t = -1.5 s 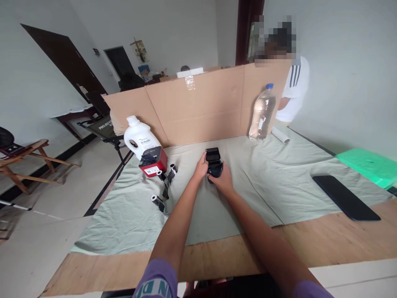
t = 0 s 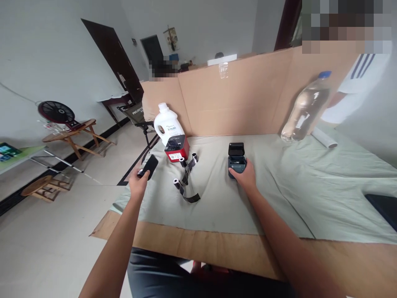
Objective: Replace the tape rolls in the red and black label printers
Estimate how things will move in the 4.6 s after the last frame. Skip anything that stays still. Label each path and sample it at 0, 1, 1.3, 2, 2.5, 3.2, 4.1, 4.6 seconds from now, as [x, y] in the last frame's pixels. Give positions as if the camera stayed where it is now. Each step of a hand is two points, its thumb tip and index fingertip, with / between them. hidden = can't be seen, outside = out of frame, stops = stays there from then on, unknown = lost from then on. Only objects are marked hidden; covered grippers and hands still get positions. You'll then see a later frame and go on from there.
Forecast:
black tape roll: [146, 170] [159, 173] stops
black tape roll: [180, 187] [180, 187] [180, 183] [226, 157] [237, 161] [237, 165] stops
left hand: [149, 171]/[145, 170] [169, 182]/[166, 173] [180, 184]/[179, 184] [229, 151]/[228, 150] [246, 179]/[237, 169] [245, 179]/[237, 169] [244, 179]/[241, 177] [244, 182]/[243, 182]
right hand: [231, 168]/[244, 158] [230, 168]/[242, 158] [231, 168]/[242, 158] [229, 157]/[223, 152] [239, 156]/[235, 152] [240, 160]/[235, 155] [238, 160]/[237, 158] [241, 150]/[240, 143]

